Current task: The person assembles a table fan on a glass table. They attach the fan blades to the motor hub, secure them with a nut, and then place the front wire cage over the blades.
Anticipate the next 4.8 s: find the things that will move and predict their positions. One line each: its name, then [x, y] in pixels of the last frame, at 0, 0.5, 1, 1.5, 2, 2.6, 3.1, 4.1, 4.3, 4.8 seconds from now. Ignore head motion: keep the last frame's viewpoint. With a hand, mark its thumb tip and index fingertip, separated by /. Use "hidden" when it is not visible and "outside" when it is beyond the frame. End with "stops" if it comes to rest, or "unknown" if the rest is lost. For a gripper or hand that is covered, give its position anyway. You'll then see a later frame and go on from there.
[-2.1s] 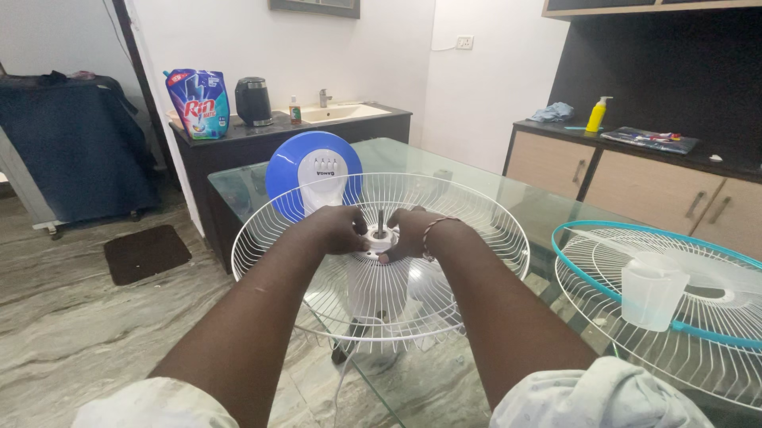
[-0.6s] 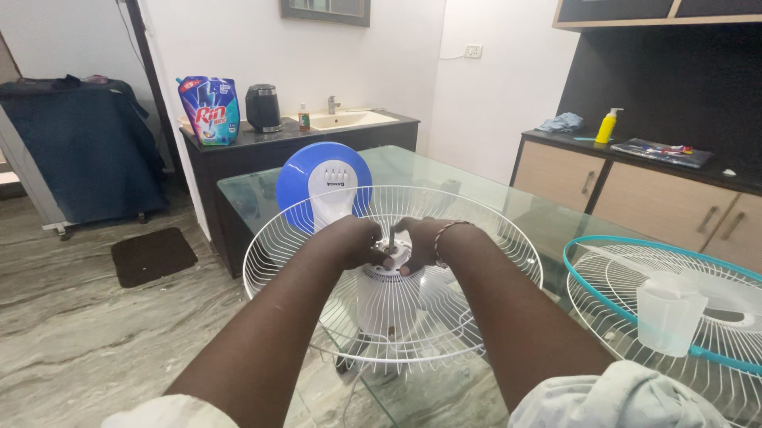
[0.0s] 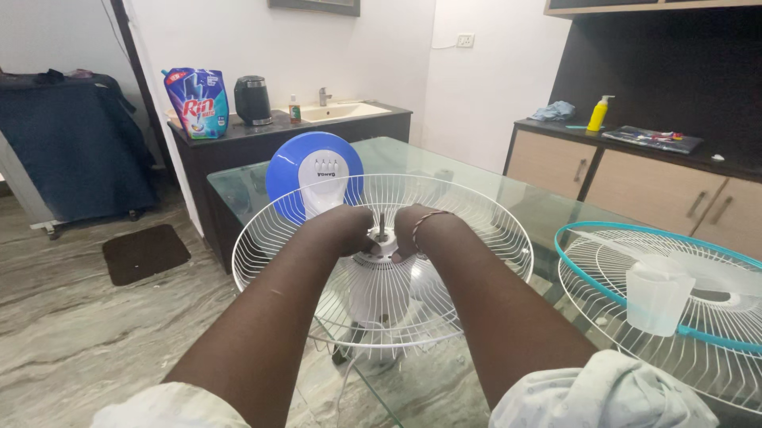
left hand: [372, 251]/[368, 238] [370, 255]/[368, 231] [372, 259]/[372, 237] [372, 243]/[374, 235] [361, 238]/[365, 233] [362, 253]/[359, 238] [359, 254]/[359, 241] [373, 258]/[367, 237] stops
right hand: [396, 263]/[411, 243] [398, 254]/[401, 239] [394, 251]/[373, 231] [379, 258]/[377, 231] [377, 254]/[390, 236] [386, 264]/[375, 235] [382, 263]/[391, 237] [392, 259]/[381, 234] [389, 260]/[383, 237] [395, 264]/[386, 230]

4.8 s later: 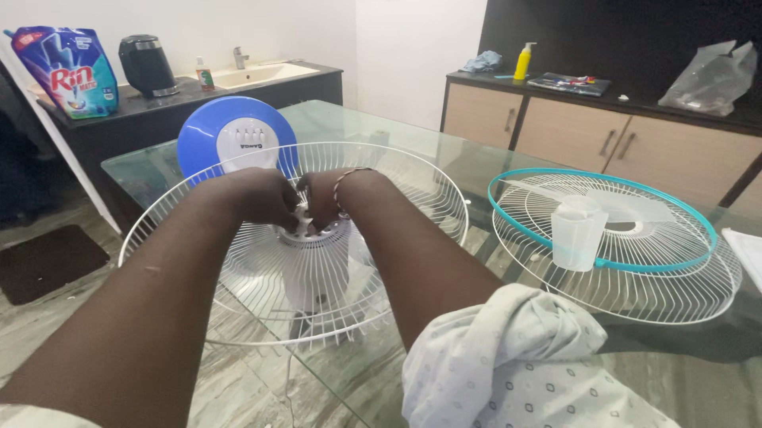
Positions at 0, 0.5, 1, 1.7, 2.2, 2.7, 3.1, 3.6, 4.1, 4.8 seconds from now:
left hand: [288, 228]/[287, 217] [286, 230]/[287, 216] [293, 229]/[285, 216] [281, 232]/[289, 211] [278, 214]/[287, 205] [302, 230]/[286, 208] [296, 227]/[290, 210] [293, 227]/[285, 214] [281, 212]/[285, 215] [281, 215]/[285, 204]
right hand: [318, 233]/[306, 197] [324, 225]/[315, 213] [303, 230]/[320, 216] [328, 229]/[321, 207] [326, 228]/[318, 206] [325, 225]/[340, 212] [329, 225]/[303, 194] [328, 224]/[296, 201] [320, 225]/[308, 203] [308, 221]/[314, 205]

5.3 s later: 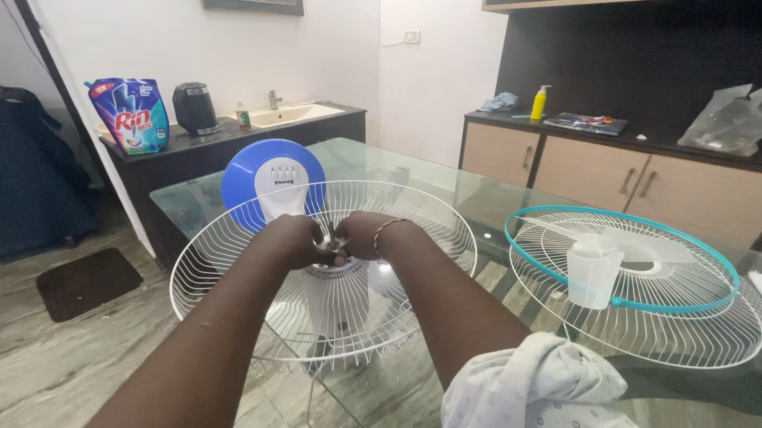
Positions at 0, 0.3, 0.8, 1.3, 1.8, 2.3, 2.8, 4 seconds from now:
translucent white fan blade: [596, 250] [596, 250] [596, 250] [596, 250] [596, 250] [596, 250] [596, 250] [617, 265]
left hand: [340, 267]/[317, 242] [329, 266]/[319, 242] [322, 275]/[315, 242] [327, 262]/[316, 231] [360, 256]/[344, 220] [514, 284]/[511, 268] [572, 365]/[577, 342] [572, 313]/[573, 309]
right hand: [349, 250]/[338, 243] [348, 258]/[345, 236] [338, 268]/[344, 235] [335, 271]/[341, 235] [357, 263]/[362, 216] [525, 291]/[526, 261] [573, 384]/[578, 349] [637, 345]/[646, 335]

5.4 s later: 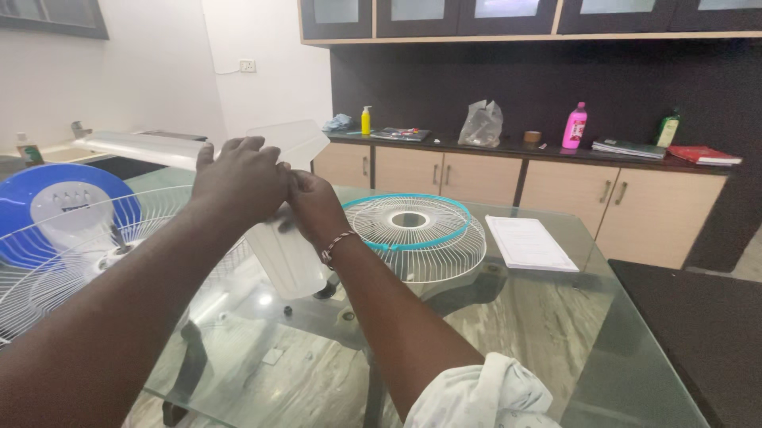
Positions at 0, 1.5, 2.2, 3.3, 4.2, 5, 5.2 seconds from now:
translucent white fan blade: [260, 172] [118, 214] [120, 213] [120, 227] [127, 224] [133, 236] [130, 234]
left hand: [282, 170]/[272, 157] [125, 215]/[99, 221] [128, 215]/[97, 219] [132, 241]/[126, 237] [135, 234]/[133, 226] outside outside
right hand: [281, 171]/[271, 184] [155, 194]/[146, 197] [154, 196]/[146, 197] [131, 232]/[118, 225] [138, 228]/[126, 223] [135, 235]/[134, 225] [127, 232]/[133, 224]

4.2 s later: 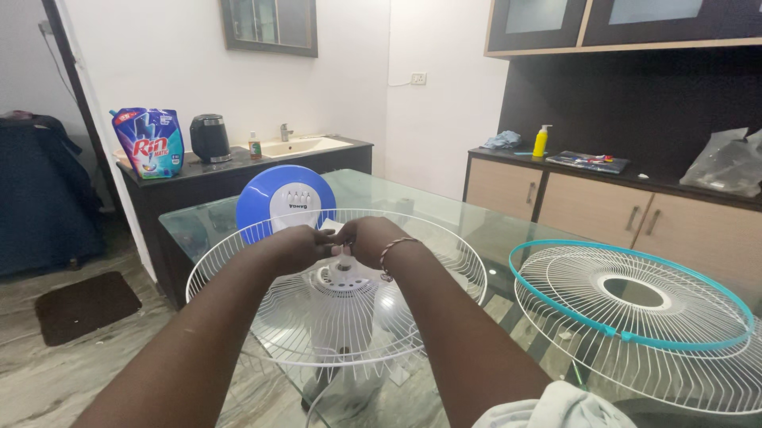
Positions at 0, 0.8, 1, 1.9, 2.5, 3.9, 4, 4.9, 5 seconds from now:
translucent white fan blade: [338, 244] [339, 253] [338, 252] [349, 258] [345, 265] [330, 257] [329, 254] [321, 257] [321, 257]
left hand: [340, 252]/[336, 240] [228, 269]/[223, 255] [211, 261]/[220, 265] [339, 252]/[342, 243] [349, 251]/[334, 243] [335, 256]/[320, 252] [337, 262]/[319, 253] [376, 271]/[366, 264] [395, 270]/[384, 263]
right hand: [346, 250]/[336, 241] [346, 258]/[342, 245] [340, 254]/[342, 244] [347, 276]/[350, 243] [346, 280]/[347, 252] [331, 301]/[338, 260] [329, 304]/[341, 265] [372, 299]/[375, 263] [395, 300]/[396, 264]

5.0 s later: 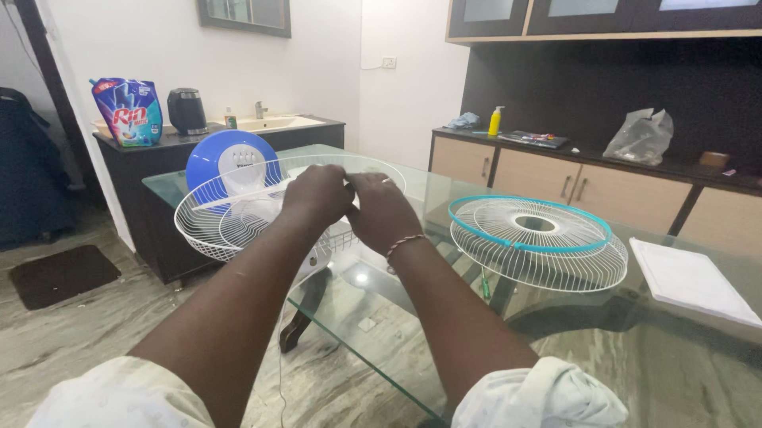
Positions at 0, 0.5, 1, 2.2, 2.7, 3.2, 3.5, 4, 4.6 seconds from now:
black blade cap nut: [448, 267] [448, 267] [448, 267] hidden [455, 279] [454, 277] [449, 282] [445, 284] [464, 233]
left hand: [348, 189]/[341, 187] [423, 230]/[422, 219] [444, 291]/[449, 274] [446, 294]/[452, 266] [452, 288]/[456, 263] [452, 280]/[452, 265] [442, 281]/[448, 269] [434, 279]/[439, 280] [454, 227]/[455, 226]
right hand: [347, 204]/[347, 179] [417, 247]/[426, 221] [448, 303]/[454, 274] [446, 303]/[455, 274] [454, 294]/[459, 272] [456, 275]/[455, 271] [460, 279]/[453, 270] [461, 276]/[453, 283] [482, 222]/[462, 233]

